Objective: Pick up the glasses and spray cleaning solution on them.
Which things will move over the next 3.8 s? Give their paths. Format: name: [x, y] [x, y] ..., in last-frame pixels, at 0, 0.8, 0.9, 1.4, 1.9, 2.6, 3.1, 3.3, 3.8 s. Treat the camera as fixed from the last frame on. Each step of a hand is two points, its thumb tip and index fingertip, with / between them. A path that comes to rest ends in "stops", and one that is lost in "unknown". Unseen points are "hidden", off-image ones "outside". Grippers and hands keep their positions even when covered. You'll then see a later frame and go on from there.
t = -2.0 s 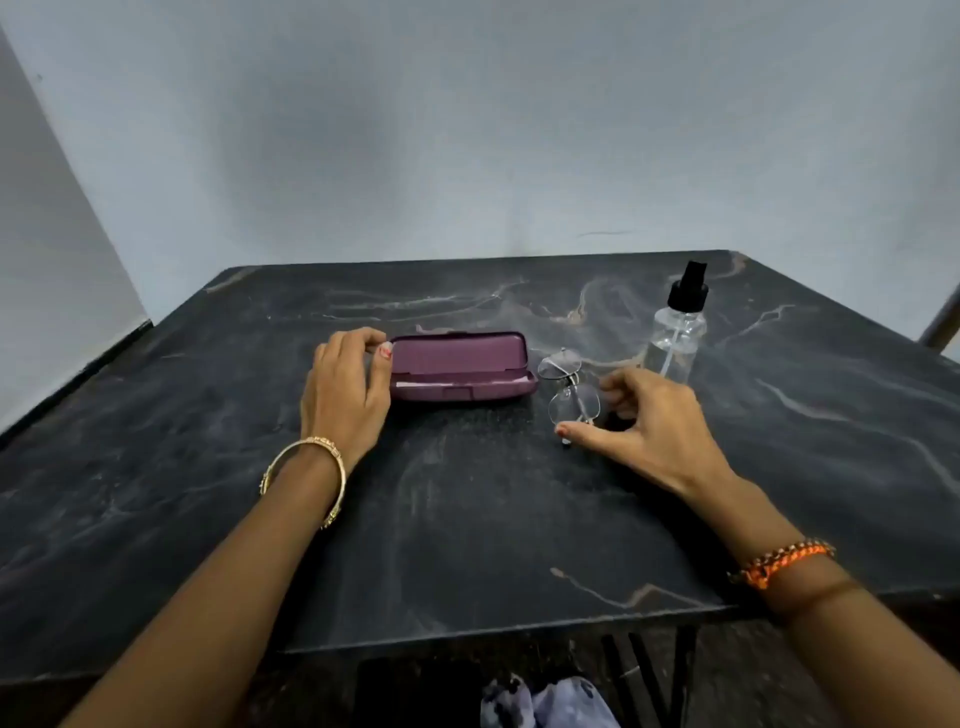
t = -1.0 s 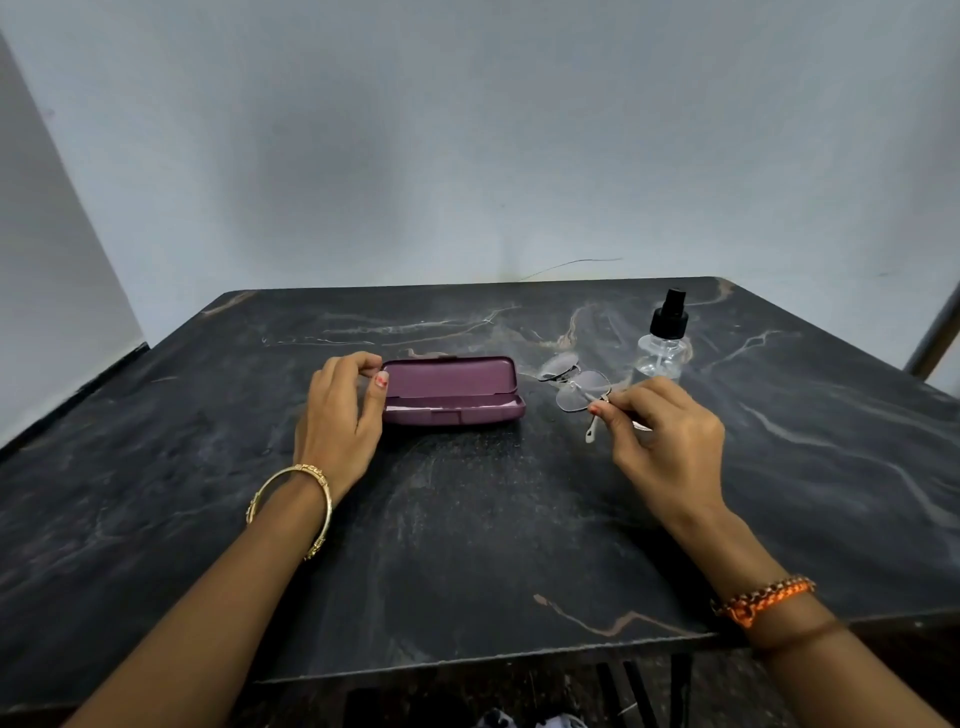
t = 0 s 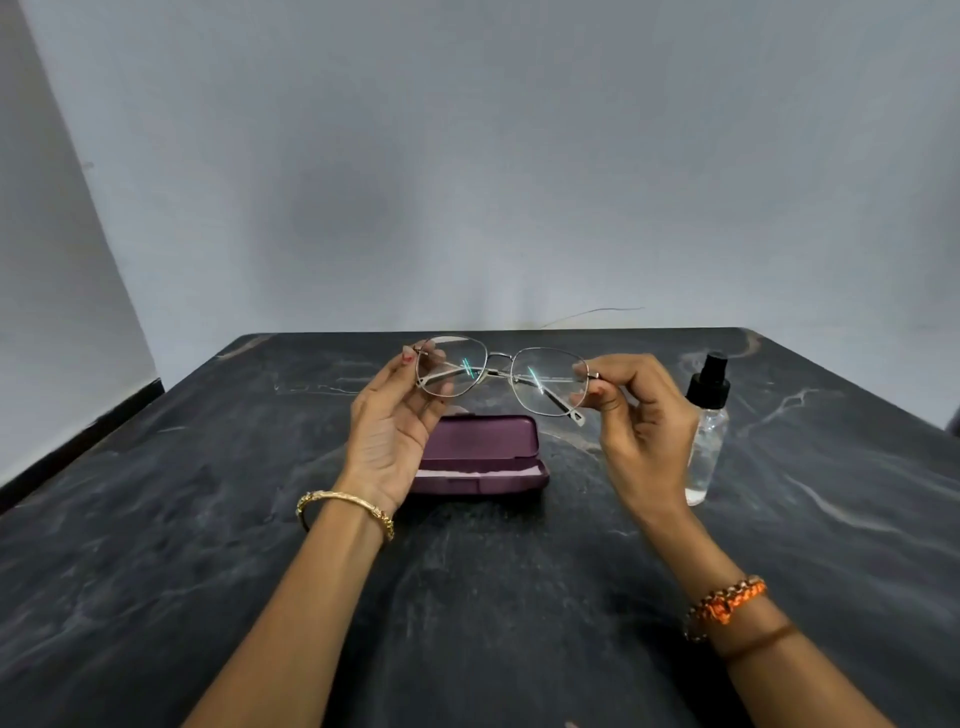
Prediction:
thin metal-framed eyeglasses: [501, 369] [529, 368] [544, 366] [571, 362] [590, 371] [605, 381] [620, 379] [613, 381] [611, 314]
left hand: [420, 359]/[431, 350] [436, 367]/[443, 357] [446, 367]/[449, 357] [471, 360]/[470, 347] [485, 372]/[485, 355] [506, 389]/[507, 383] [543, 397]/[550, 398] [539, 401]/[545, 397] [539, 330]/[548, 324]
right hand: [592, 371]/[583, 359] [620, 365]/[620, 357] [633, 358]/[637, 351] [658, 355]/[659, 338] [684, 344]/[684, 327] [689, 346]/[689, 333] [701, 345]/[702, 334] [698, 349]/[696, 333] [721, 336]/[716, 311]

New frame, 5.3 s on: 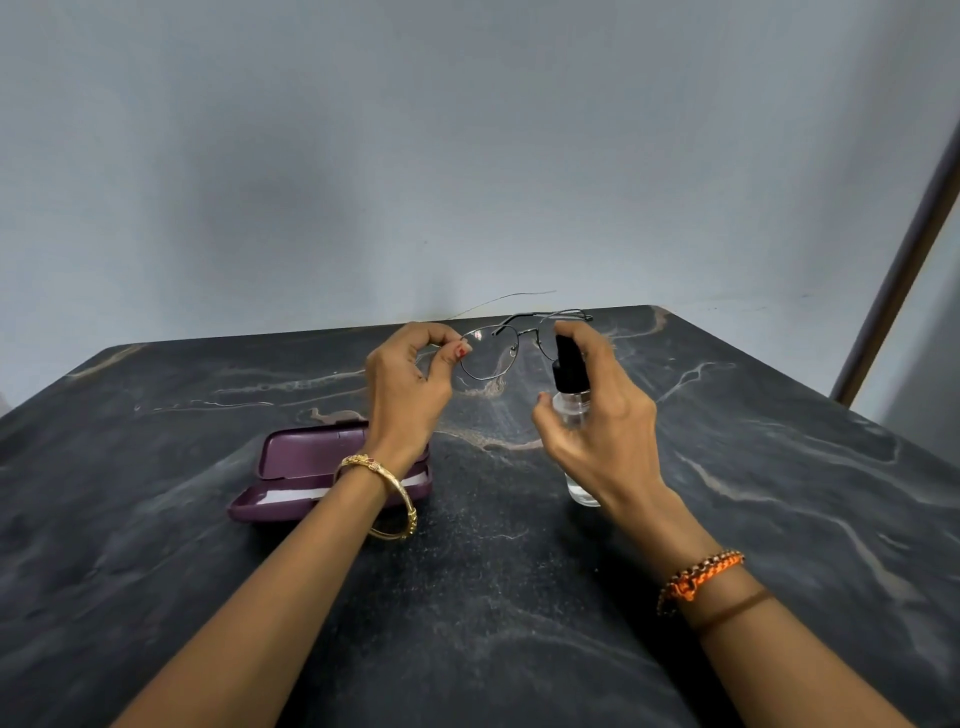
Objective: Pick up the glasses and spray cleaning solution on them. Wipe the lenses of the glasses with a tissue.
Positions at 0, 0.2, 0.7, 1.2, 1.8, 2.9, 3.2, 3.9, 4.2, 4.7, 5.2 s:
thin metal-framed eyeglasses: [528, 341] [532, 345] [541, 344] [526, 335] [510, 327] [327, 288] [209, 329] [227, 378] [236, 387] [243, 386] [245, 376]
clear spray bottle with black nozzle: [574, 416] [570, 418] [576, 416] [623, 407] [614, 417] [574, 434] stops
white tissue: [307, 494] [307, 494] [307, 494] [307, 494] [307, 494] [307, 494] [307, 494] [307, 494] [156, 572] [182, 542] [225, 439]
left hand: [461, 345]/[466, 336] [465, 347]/[470, 337] [473, 345]/[481, 337] [459, 344]/[463, 333] [438, 339]/[441, 329] [210, 291]/[205, 277] [82, 340]/[93, 329] [112, 377]/[121, 367] [127, 378]/[123, 366] stops
right hand: [542, 396]/[556, 325] [539, 396]/[551, 335] [545, 393]/[559, 329] [600, 376]/[625, 325] [584, 385]/[636, 320] [528, 346]/[523, 336] [391, 378]/[380, 374] [381, 477]/[410, 470] [387, 485]/[398, 480] [381, 445]/[388, 450] [428, 373]/[397, 383]

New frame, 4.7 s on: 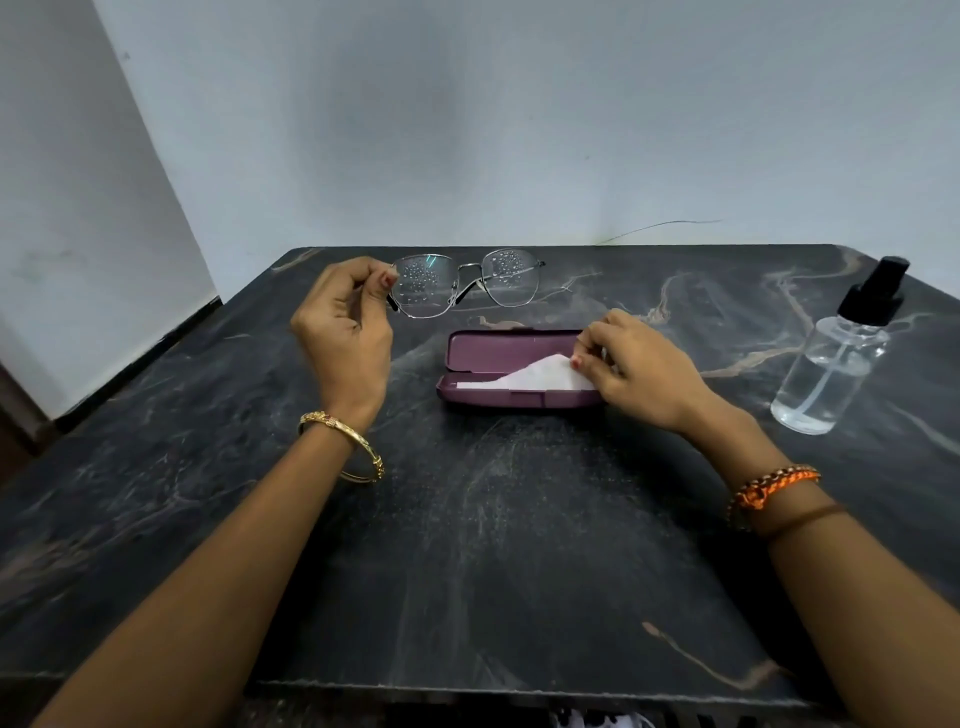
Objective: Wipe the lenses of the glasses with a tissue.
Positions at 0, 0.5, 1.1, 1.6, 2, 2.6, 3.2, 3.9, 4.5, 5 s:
thin metal-framed eyeglasses: [470, 278] [470, 269] [519, 285] [543, 300] [552, 305] [557, 305] [572, 307] [563, 281] [568, 289] [590, 299]
white tissue: [540, 377] [586, 302] [601, 284] [589, 292] [597, 290] [609, 288] [623, 295] [650, 277] [635, 276] [662, 274]
left hand: [384, 265]/[384, 251] [380, 263]/[380, 249] [434, 279]/[439, 265] [452, 290]/[456, 274] [463, 291]/[468, 278] [470, 297]/[475, 286] [494, 308]/[491, 299] [473, 285]/[468, 270] [477, 294]/[474, 268] [500, 301]/[495, 272]
right hand: [569, 352]/[572, 358] [628, 286]/[603, 291] [629, 277]/[593, 270] [590, 290]/[601, 287] [601, 279]/[580, 279] [592, 297]/[590, 279] [596, 293]/[597, 276] [633, 263]/[628, 256] [610, 284]/[599, 260] [641, 257]/[620, 255]

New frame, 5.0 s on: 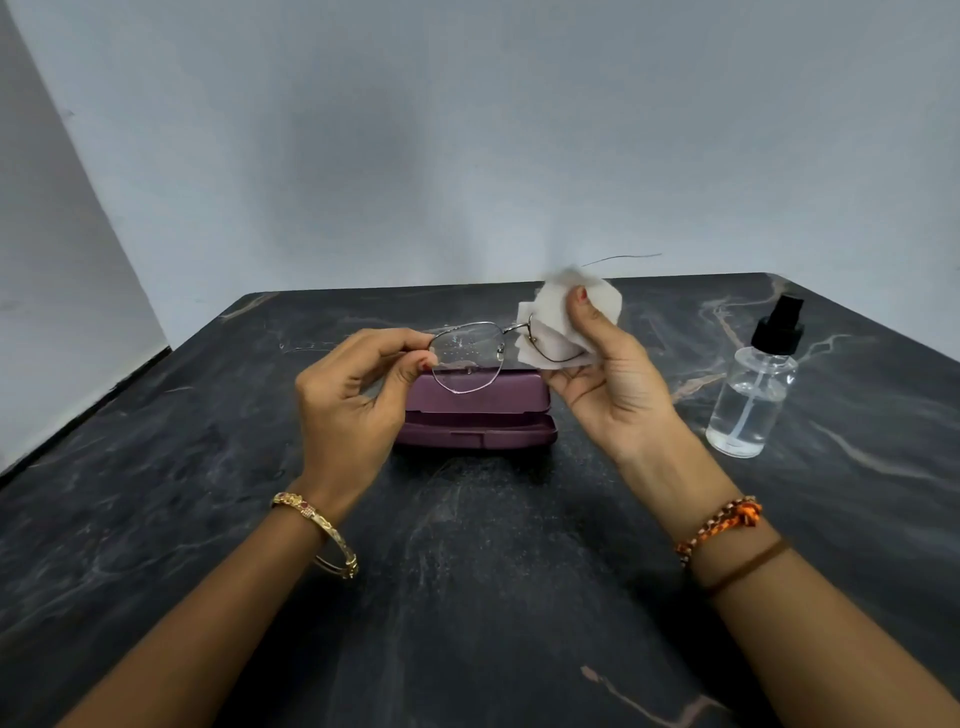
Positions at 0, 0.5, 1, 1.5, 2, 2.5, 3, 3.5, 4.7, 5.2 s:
thin metal-framed eyeglasses: [516, 341] [505, 334] [514, 340] [507, 333] [503, 337] [501, 331] [507, 345] [515, 345] [501, 328] [532, 330]
white tissue: [570, 320] [561, 335] [552, 331] [578, 320] [541, 324] [563, 314] [557, 325] [566, 320] [581, 319] [591, 307]
left hand: [429, 347]/[422, 319] [413, 342]/[406, 310] [429, 352]/[422, 324] [419, 346]/[412, 321] [417, 348]/[411, 326] [410, 342]/[404, 320] [426, 358]/[423, 336] [446, 366]/[436, 346] [412, 343]/[409, 325] [457, 369]/[444, 328]
right hand: [562, 299]/[547, 296] [546, 340]/[538, 321] [530, 324]/[534, 305] [572, 290]/[561, 292] [532, 326]/[524, 303] [551, 303]/[550, 293] [542, 323]/[542, 315] [547, 307]/[553, 302] [564, 300]/[559, 300] [573, 290]/[579, 284]

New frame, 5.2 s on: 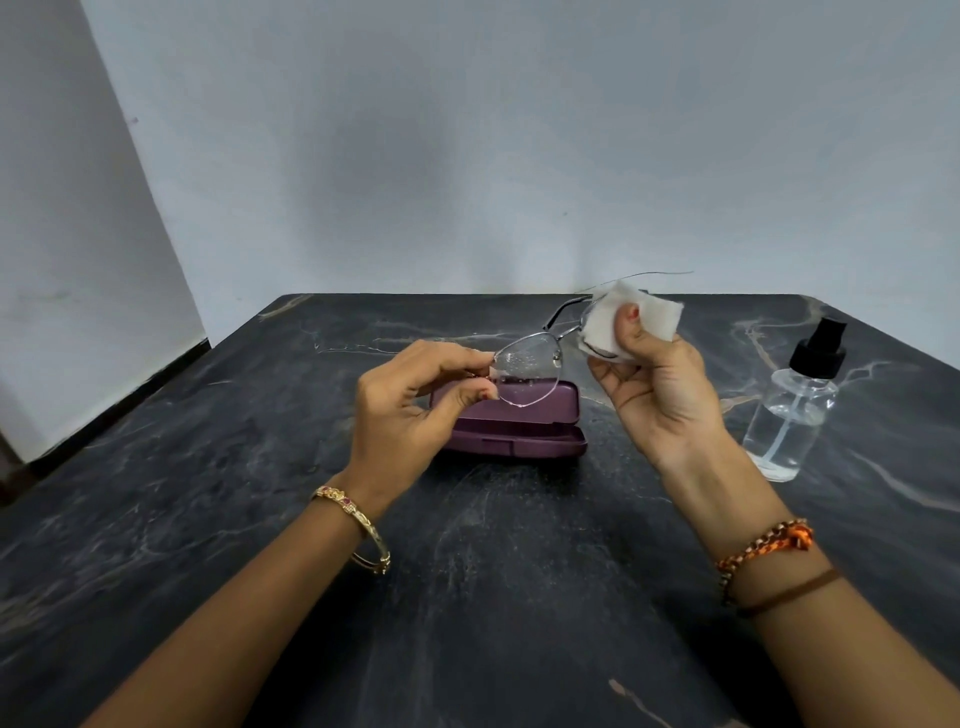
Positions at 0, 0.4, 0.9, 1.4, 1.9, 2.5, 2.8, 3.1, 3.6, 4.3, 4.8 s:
thin metal-framed eyeglasses: [570, 342] [563, 341] [546, 334] [543, 332] [556, 335] [515, 317] [467, 274] [503, 294] [505, 304] [560, 332] [566, 340]
white tissue: [629, 323] [625, 324] [617, 331] [615, 334] [630, 328] [623, 322] [593, 337] [542, 364] [540, 364] [541, 369] [534, 373]
left hand: [496, 377]/[486, 336] [469, 369]/[472, 350] [449, 353]/[449, 322] [442, 349]/[444, 319] [474, 365]/[471, 324] [436, 336]/[443, 324] [405, 322]/[403, 309] [442, 344]/[444, 335] [444, 350]/[449, 345] [488, 375]/[493, 356] [475, 361]/[479, 339]
right hand: [611, 305]/[618, 299] [608, 307]/[606, 308] [604, 322]/[596, 315] [608, 309]/[595, 315] [622, 303]/[615, 309] [623, 300]/[605, 305] [600, 316]/[585, 324] [559, 344]/[535, 346] [564, 345]/[521, 337] [531, 350]/[510, 332] [514, 367]/[501, 358]

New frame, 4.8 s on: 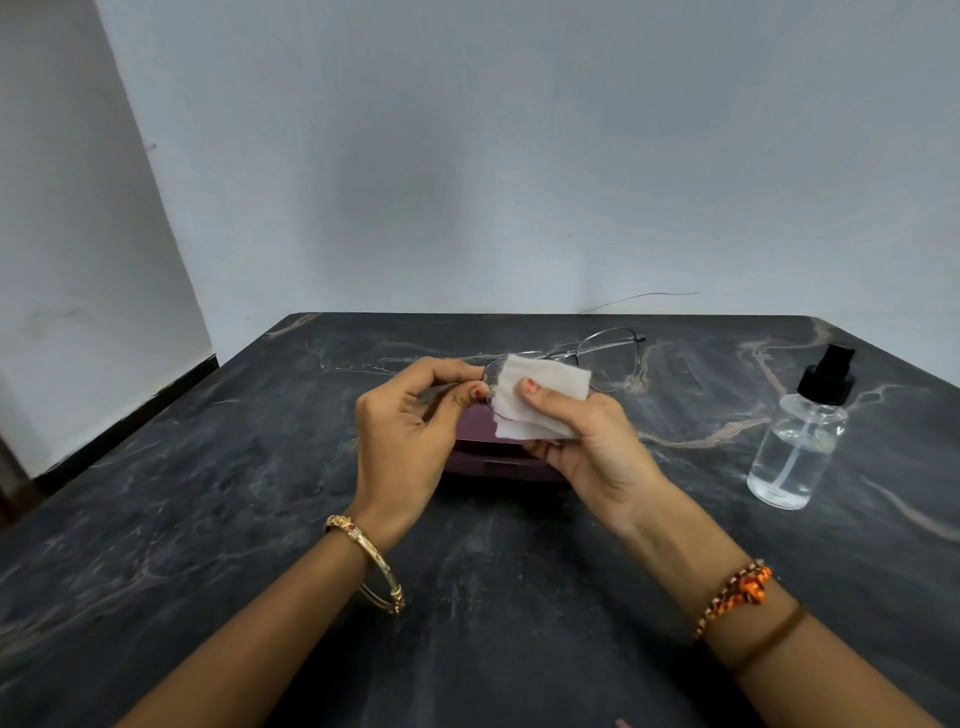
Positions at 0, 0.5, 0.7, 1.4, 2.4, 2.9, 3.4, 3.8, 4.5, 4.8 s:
thin metal-framed eyeglasses: [571, 365] [582, 376] [563, 359] [571, 352] [573, 363] [592, 381] [583, 364] [575, 364] [575, 343] [585, 345]
white tissue: [540, 398] [538, 391] [532, 406] [553, 388] [540, 401] [551, 397] [568, 388] [546, 400] [557, 386] [560, 385]
left hand: [481, 385]/[485, 364] [483, 400]/[495, 374] [465, 374]/[469, 344] [481, 398]/[492, 371] [469, 386]/[480, 357] [490, 407]/[505, 379] [485, 400]/[500, 380] [471, 392]/[489, 373] [470, 381]/[483, 363] [489, 398]/[502, 389]
right hand: [519, 392]/[506, 381] [518, 393]/[506, 373] [512, 404]/[498, 387] [532, 371]/[518, 363] [514, 396]/[501, 380] [526, 391]/[517, 377] [551, 352]/[542, 357] [520, 396]/[516, 367] [548, 358]/[531, 356] [550, 361]/[531, 356]

